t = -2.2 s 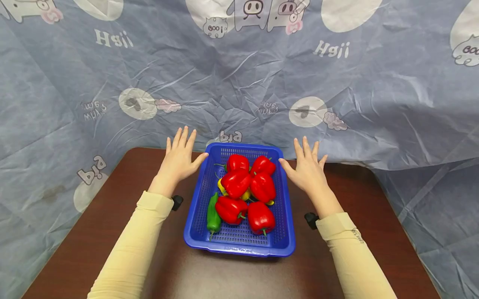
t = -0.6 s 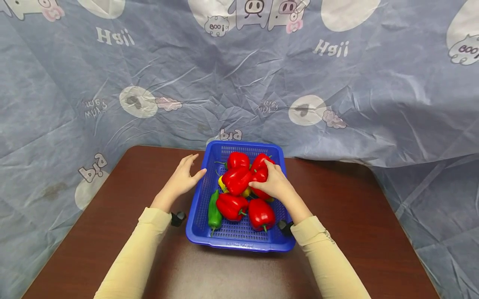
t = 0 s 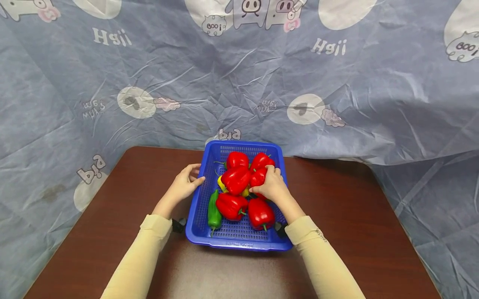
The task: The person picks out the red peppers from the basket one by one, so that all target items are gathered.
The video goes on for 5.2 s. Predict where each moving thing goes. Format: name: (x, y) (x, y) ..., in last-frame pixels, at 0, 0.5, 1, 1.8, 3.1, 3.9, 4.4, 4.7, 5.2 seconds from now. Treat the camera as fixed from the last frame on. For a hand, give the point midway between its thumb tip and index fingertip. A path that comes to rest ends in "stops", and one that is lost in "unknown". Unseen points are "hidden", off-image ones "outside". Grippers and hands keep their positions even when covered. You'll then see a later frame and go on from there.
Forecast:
red bell pepper: (260, 180) (260, 180) (272, 166) (306, 162) (305, 186) stops
right hand: (265, 178) (266, 177) (275, 165) (318, 157) (317, 181) (314, 181) (318, 168) (314, 156) (285, 149)

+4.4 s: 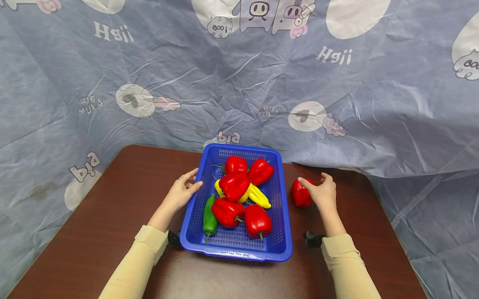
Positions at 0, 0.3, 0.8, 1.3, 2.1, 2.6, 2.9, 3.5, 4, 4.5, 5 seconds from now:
red bell pepper: (234, 185) (234, 185) (234, 185) (234, 185) (234, 185) (232, 186) (232, 186) (237, 180) (248, 172) (266, 162) (300, 159)
right hand: (319, 176) (315, 164) (287, 155) (262, 164) (239, 185) (238, 187) (239, 187) (243, 179) (253, 169) (277, 160) (314, 156)

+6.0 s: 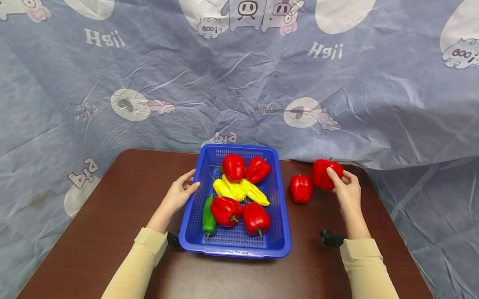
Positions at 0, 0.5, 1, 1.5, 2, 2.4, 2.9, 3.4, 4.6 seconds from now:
red bell pepper: (328, 174) (329, 183) (327, 190) stops
right hand: (342, 170) (344, 180) (342, 185) (340, 187) (336, 189) (338, 189) (341, 181) (335, 163) (276, 144)

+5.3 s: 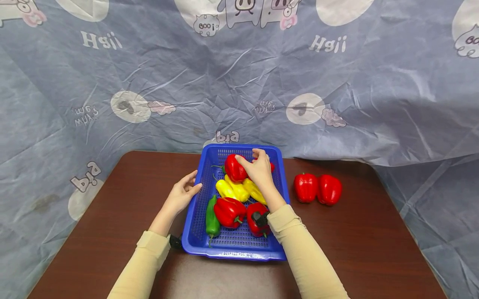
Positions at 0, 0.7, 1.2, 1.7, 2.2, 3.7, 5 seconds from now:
red bell pepper: (235, 168) (236, 167) (234, 167) (234, 167) (233, 166) (298, 168) (314, 215)
right hand: (251, 153) (243, 162) (241, 165) (243, 165) (243, 163) (315, 164) (329, 213)

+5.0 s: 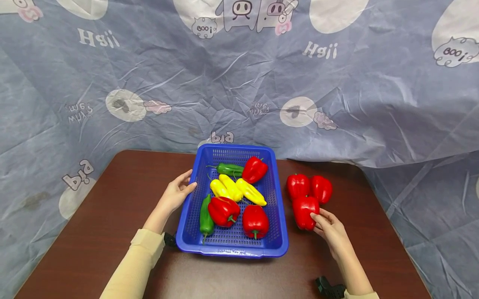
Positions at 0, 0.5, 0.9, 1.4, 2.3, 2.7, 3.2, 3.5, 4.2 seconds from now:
right hand: (320, 211) (320, 216) (320, 218) (320, 217) (326, 187) (308, 166) (278, 157) (258, 159) (229, 172)

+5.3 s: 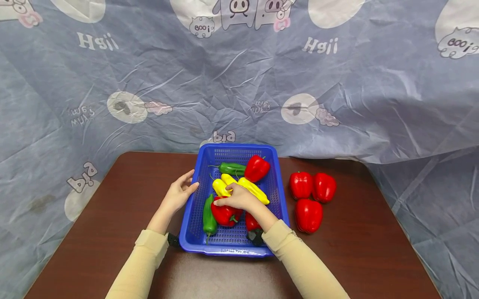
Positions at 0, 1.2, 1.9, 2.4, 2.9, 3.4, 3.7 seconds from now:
red bell pepper: (226, 213) (225, 211) (224, 194) (237, 182) (261, 174) (300, 177) (321, 187)
right hand: (226, 195) (227, 200) (230, 184) (247, 172) (273, 167) (316, 171) (337, 181)

